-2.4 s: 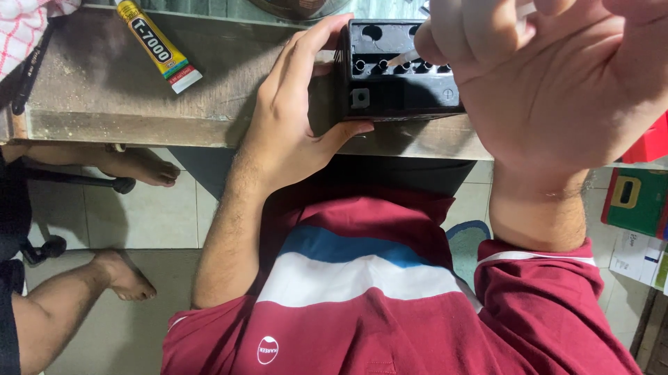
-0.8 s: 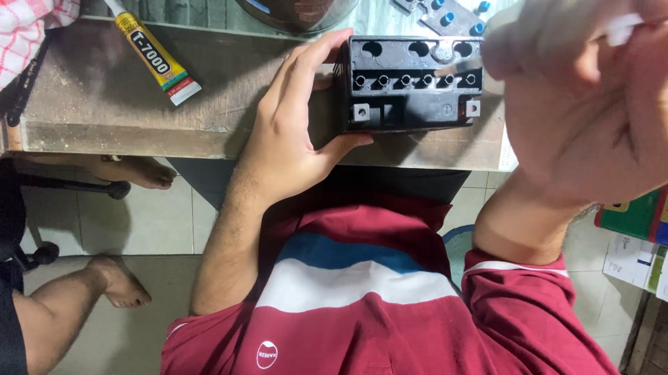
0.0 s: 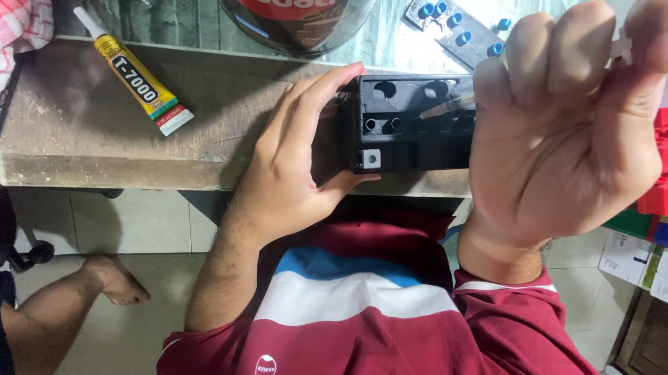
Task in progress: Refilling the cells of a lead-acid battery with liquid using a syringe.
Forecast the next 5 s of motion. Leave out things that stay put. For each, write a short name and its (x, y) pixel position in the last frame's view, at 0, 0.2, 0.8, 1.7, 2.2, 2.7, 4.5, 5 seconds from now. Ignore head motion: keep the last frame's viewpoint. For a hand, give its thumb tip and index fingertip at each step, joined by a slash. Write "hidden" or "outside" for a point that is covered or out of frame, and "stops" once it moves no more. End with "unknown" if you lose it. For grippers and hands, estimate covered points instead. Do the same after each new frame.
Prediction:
black lead-acid battery: (417, 122) (415, 123) (416, 124) (410, 124) (419, 125) (424, 126) (431, 136) (426, 131)
thin clear plastic syringe: (462, 102) (457, 103) (452, 110) (448, 98) (469, 101) (496, 123) (474, 165) (660, 213)
left hand: (382, 161)/(352, 73) (381, 160)/(352, 72) (375, 160)/(351, 72) (374, 152)/(353, 71) (363, 146)/(351, 71) (365, 145)/(349, 73) (329, 150)/(354, 93) (344, 149)/(353, 79)
right hand: (635, 61)/(628, 62) (628, 58)/(625, 64) (657, 62)/outside (630, 80)/(642, 23) outside/(637, 125) outside/(640, 191) (618, 184)/(580, 213) (651, 216)/(603, 265)

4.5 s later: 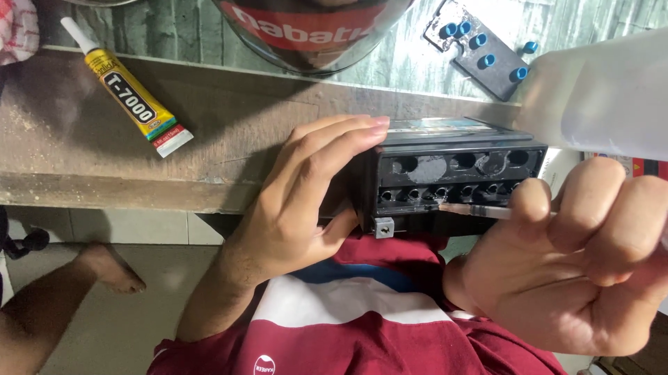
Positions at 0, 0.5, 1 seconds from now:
black lead-acid battery: (451, 179) (445, 172) (443, 142)
thin clear plastic syringe: (495, 213) outside outside
left hand: (339, 183)/(372, 134) (356, 185)/(371, 119) (404, 186)/(373, 82)
right hand: (660, 264)/(610, 280) outside/(614, 304) outside

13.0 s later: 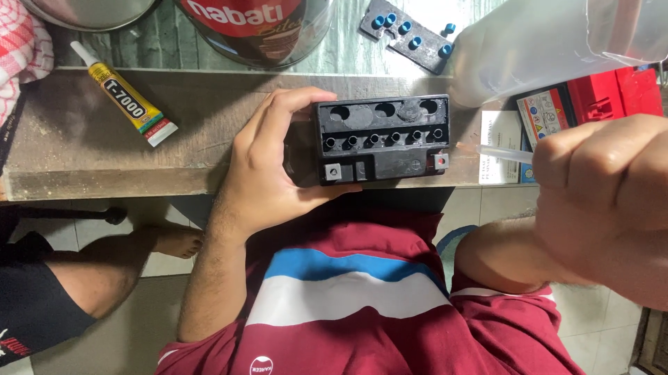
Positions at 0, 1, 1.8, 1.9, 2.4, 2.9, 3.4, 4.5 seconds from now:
thin clear plastic syringe: (517, 155) (487, 143) (416, 145) (392, 148) (359, 151) (356, 154) (485, 144) (482, 151)
right hand: (646, 234)/(667, 205) (635, 195)/(648, 186) (578, 193)/(578, 183) (561, 201)/(556, 182) (565, 195)/(521, 172) (556, 167)/(508, 194) (642, 202)/(630, 189) (646, 214)/(617, 213)

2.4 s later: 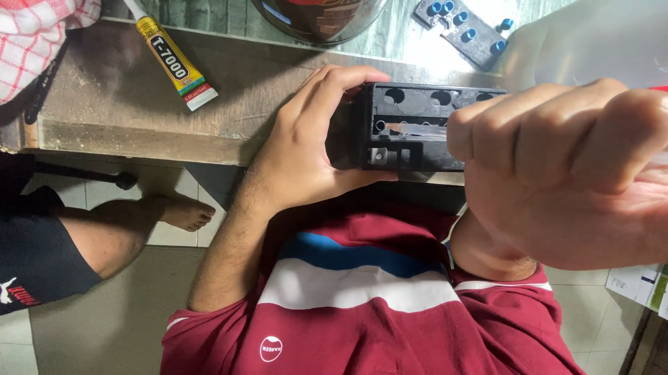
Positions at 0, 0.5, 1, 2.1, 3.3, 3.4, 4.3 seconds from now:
thin clear plastic syringe: (432, 131) (429, 133) (544, 144) (548, 148) (454, 134) (454, 134) (490, 141)
right hand: outside/(604, 171) outside/(589, 192) outside outside (630, 160)/(631, 193) (616, 161)/(635, 182) outside/(633, 201)

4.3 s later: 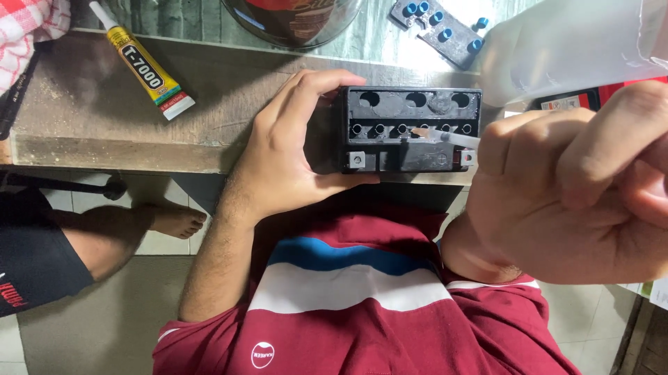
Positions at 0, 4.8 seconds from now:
black lead-acid battery: (412, 129) (472, 114)
thin clear plastic syringe: (466, 141) outside
left hand: (384, 174)/(355, 85) outside

